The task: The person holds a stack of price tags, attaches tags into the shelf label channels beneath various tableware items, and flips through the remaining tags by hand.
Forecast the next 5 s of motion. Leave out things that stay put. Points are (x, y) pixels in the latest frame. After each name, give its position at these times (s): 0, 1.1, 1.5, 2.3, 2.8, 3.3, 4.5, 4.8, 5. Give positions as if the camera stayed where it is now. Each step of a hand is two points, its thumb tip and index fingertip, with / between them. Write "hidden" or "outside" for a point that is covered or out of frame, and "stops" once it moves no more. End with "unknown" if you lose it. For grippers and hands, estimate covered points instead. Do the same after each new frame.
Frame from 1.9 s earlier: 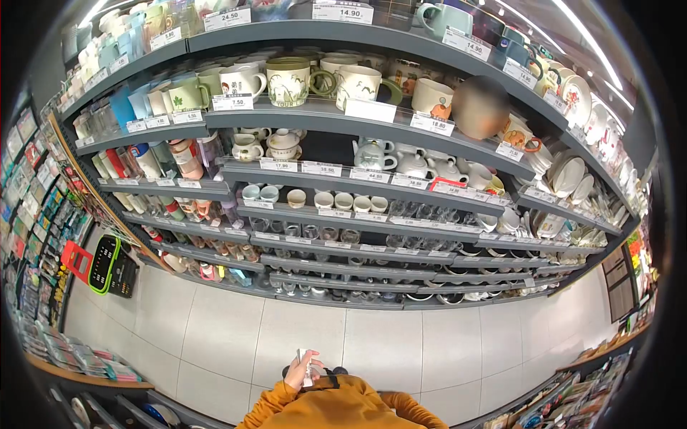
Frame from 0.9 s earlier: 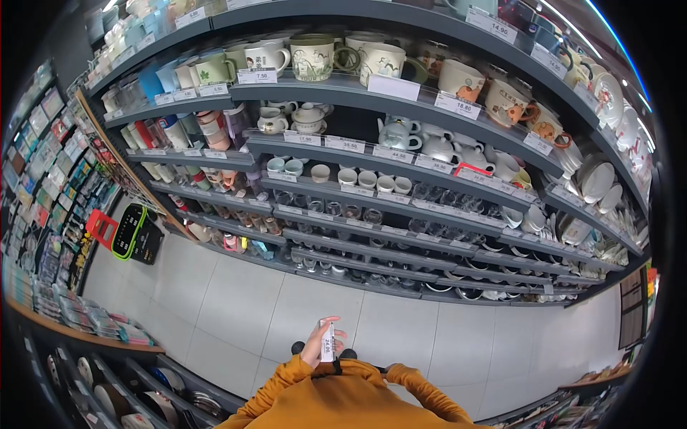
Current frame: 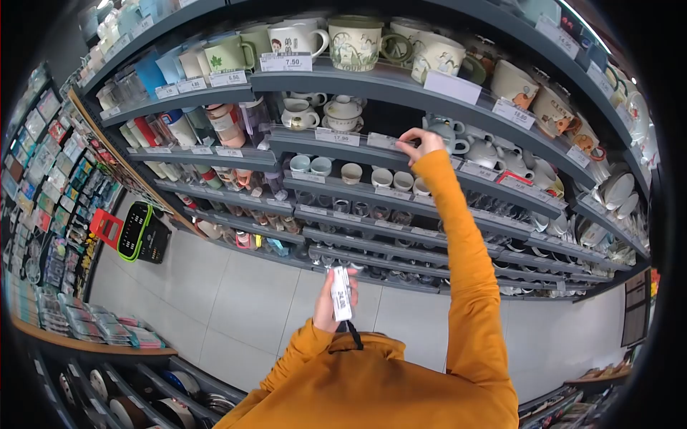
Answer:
stack of price tags: (341, 294) (347, 266) (355, 264) (399, 230) (389, 236) (412, 244) (490, 303) (501, 304) (511, 307)
6.50 price tag: (425, 201) (425, 201) (428, 202) (398, 249) hidden hidden hidden hidden hidden
left hand: (329, 270)/(354, 271) (351, 245)/(356, 241) (360, 243)/(366, 242) (404, 220)/(407, 213) (394, 215)/(403, 211) (414, 219)/(422, 219) (488, 280)/(493, 276) (502, 287)/(503, 275) (515, 288)/(517, 277)
right hand: (399, 143)/(403, 143) (433, 203)/(437, 200) (437, 199)/(439, 197) (410, 235)/(411, 235) (475, 171)/(480, 164) (496, 167)/(498, 162) (532, 270)/(530, 267) (580, 209)/(581, 203) (592, 169)/(591, 159)

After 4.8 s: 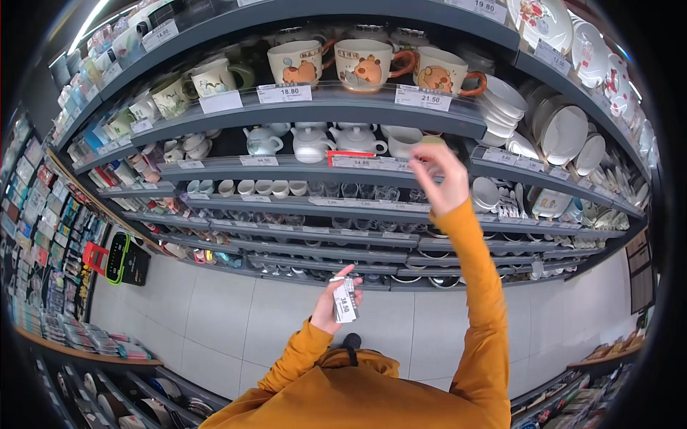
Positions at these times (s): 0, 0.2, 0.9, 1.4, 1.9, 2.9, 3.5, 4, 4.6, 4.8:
stack of price tags: (345, 299) (353, 303) (350, 275) (341, 274) (333, 255) (357, 265) (417, 289) (418, 295) (416, 333) (417, 312)
21.50 price tag: (423, 99) (423, 99) (372, 250) hidden hidden hidden hidden hidden hidden hidden
4.80 price tag: (414, 207) (414, 207) (414, 207) (414, 207) (414, 207) (403, 202) (418, 292) hidden hidden hidden
left hand: (340, 279)/(350, 266) (353, 281)/(364, 268) (352, 252)/(359, 244) (339, 253)/(344, 244) (334, 234)/(344, 232) (356, 244)/(366, 242) (418, 275)/(420, 268) (418, 280)/(424, 276) (428, 328)/(431, 314) (425, 304)/(428, 296)
right hand: (414, 166)/(416, 156) (423, 103)/(422, 90) (383, 245)/(385, 239) (386, 215)/(389, 208) (391, 202)/(395, 195) (404, 199)/(404, 197) (430, 288)/(429, 280) (433, 295)/(433, 286) (506, 157)/(507, 151) (514, 151)/(515, 147)

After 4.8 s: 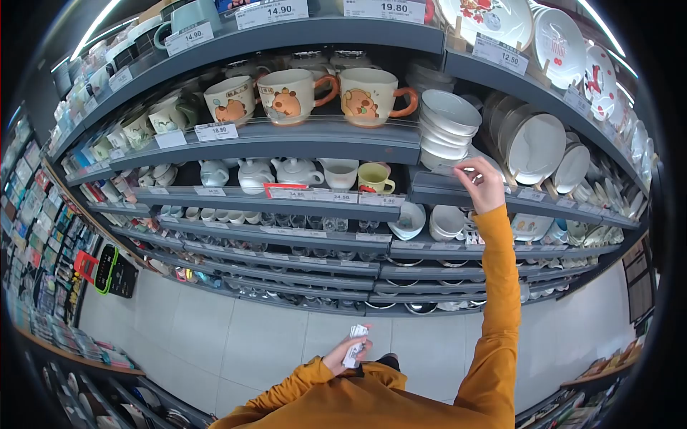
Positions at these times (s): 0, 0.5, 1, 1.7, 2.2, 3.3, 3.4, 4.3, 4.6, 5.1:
stack of price tags: (355, 345) (404, 337) (422, 371) (427, 351) (438, 351) (479, 287) (484, 286) (513, 321) (526, 303) (542, 299)
8.80 price tag: (443, 166) (406, 340) hidden hidden hidden hidden hidden hidden hidden hidden
white price tag: (448, 248) (448, 248) (448, 248) (426, 353) hidden hidden hidden hidden hidden hidden
4.80 price tag: hidden hidden hidden (489, 249) (489, 249) (489, 249) (489, 249) (496, 244) (512, 312) hidden
left hand: (363, 338)/(371, 329) (403, 322)/(412, 319) (425, 358)/(424, 347) (428, 342)/(427, 336) (439, 341)/(441, 334) (487, 276)/(483, 268) (489, 271)/(486, 265) (513, 307)/(504, 302) (528, 294)/(522, 289) (544, 289)/(540, 283)
right hand: (459, 174)/(461, 169) (410, 328)/(412, 323) (455, 248)/(458, 243) (437, 355)/(436, 349) (459, 339)/(457, 351) (547, 191)/(547, 187) (557, 195)/(557, 191) (524, 248)/(523, 249) (536, 300)/(534, 305) (591, 211)/(591, 205)

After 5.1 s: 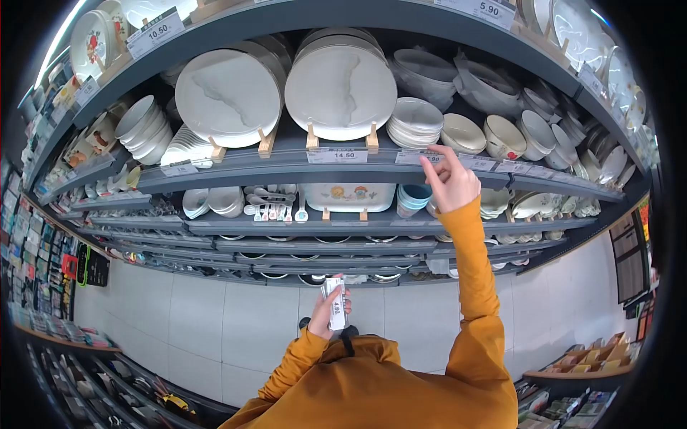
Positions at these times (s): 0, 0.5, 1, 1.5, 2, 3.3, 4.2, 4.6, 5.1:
stack of price tags: (336, 302) (337, 303) (345, 303) (336, 276) (400, 270) (464, 281) (486, 272) (521, 285) (540, 281)
5.80 price tag: (418, 158) (409, 190) hidden hidden hidden hidden hidden hidden hidden
white price tag: (414, 223) (414, 223) (414, 223) (407, 209) hidden hidden hidden hidden hidden
white price tag: (540, 172) (540, 172) (540, 172) (540, 172) (540, 172) (540, 172) (540, 172) (577, 179) (552, 279)
left hand: (338, 288)/(341, 277) (336, 285)/(342, 276) (351, 288)/(355, 278) (344, 259)/(351, 256) (408, 262)/(415, 261) (469, 271)/(463, 259) (494, 261)/(491, 254) (525, 269)/(524, 268) (542, 267)/(538, 262)
right hand: (424, 163)/(430, 152) (420, 207)/(421, 214) (397, 251)/(400, 248) (413, 224)/(417, 224) (444, 252)/(442, 254) (497, 228)/(498, 227) (543, 224)/(543, 221) (580, 178)/(578, 177) (550, 273)/(546, 277)

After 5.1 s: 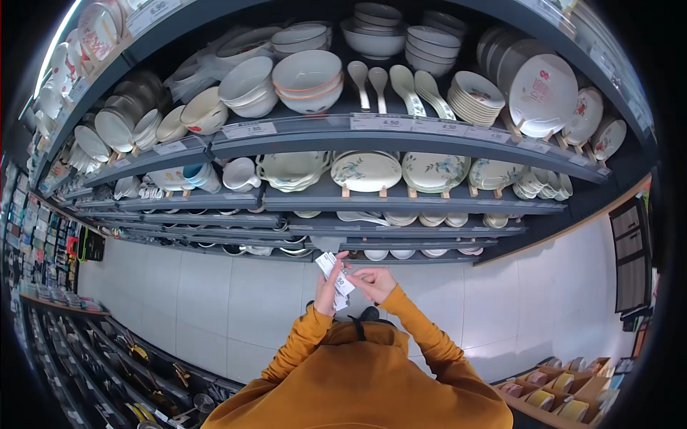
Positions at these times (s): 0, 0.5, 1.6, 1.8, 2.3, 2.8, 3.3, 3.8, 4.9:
stack of price tags: (336, 280) (367, 294) (363, 310) (353, 325) (334, 355) (393, 376) (490, 370) (510, 304) (515, 257)
4.50 price tag: (438, 128) (438, 128) (436, 126) (436, 123) (347, 335) hidden hidden hidden hidden
white price tag: hidden hidden hidden hidden hidden (508, 232) (530, 210) (549, 272) hidden
11.80 price tag: (534, 146) (534, 146) (534, 146) (534, 146) (534, 146) (534, 146) (534, 146) (534, 146) (547, 175)
left hand: (337, 261)/(343, 253) (373, 280)/(372, 267) (369, 292)/(375, 280) (356, 308)/(365, 295) (335, 340)/(339, 329) (405, 368)/(407, 356) (500, 367)/(497, 350) (516, 294)/(505, 282) (515, 241)/(514, 230)
right hand: (353, 274)/(352, 278) (431, 200)/(433, 199) (452, 126)/(453, 125) (454, 120)/(455, 121) (356, 339)/(360, 342) (442, 335)/(440, 333) (520, 208)/(520, 199) (539, 250)/(536, 250) (569, 186)/(564, 186)

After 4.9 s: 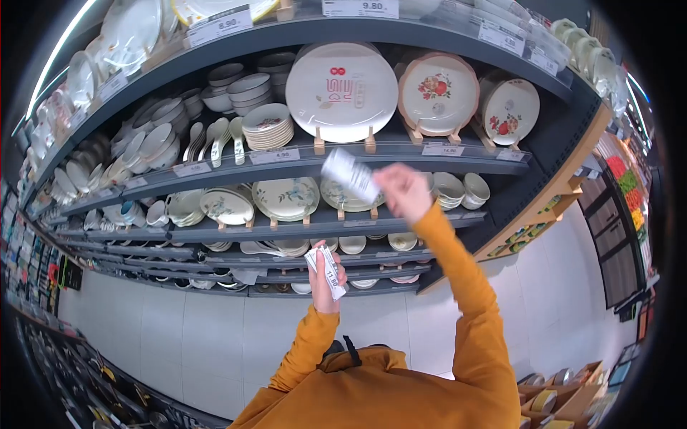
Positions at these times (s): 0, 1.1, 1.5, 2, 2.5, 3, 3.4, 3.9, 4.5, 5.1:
stack of price tags: (326, 272) (453, 265) (444, 283) (434, 274) (419, 285) (401, 288) (374, 308) (313, 317) (220, 331) (187, 295)
14.50 price tag: (510, 156) (456, 271) hidden hidden hidden hidden hidden hidden hidden hidden
14.90 price tag: (442, 150) (442, 150) (442, 150) (442, 150) (442, 150) (420, 234) hidden hidden hidden hidden
white price tag: (359, 223) (359, 223) (359, 223) (359, 223) (359, 223) (359, 223) (359, 223) (343, 227) hidden hidden
4.50 price tag: (192, 168) (192, 168) (192, 168) (192, 168) (192, 168) (192, 168) (192, 168) (192, 168) (192, 168) (178, 155)
left hand: (316, 254)/(326, 244) (448, 246)/(450, 240) (443, 268)/(444, 264) (427, 261)/(433, 253) (410, 271)/(416, 263) (394, 275)/(395, 266) (365, 296)/(367, 286) (303, 305)/(315, 296) (209, 323)/(220, 314) (176, 287)/(186, 279)
right hand: (376, 180)/(375, 182) (467, 254)/(467, 257) (463, 215)/(463, 211) (449, 269)/(445, 270) (461, 152)/(458, 146) (438, 243)/(433, 245) (391, 238)/(385, 242) (350, 233)/(351, 234) (221, 319)/(227, 320) (179, 167)/(184, 167)

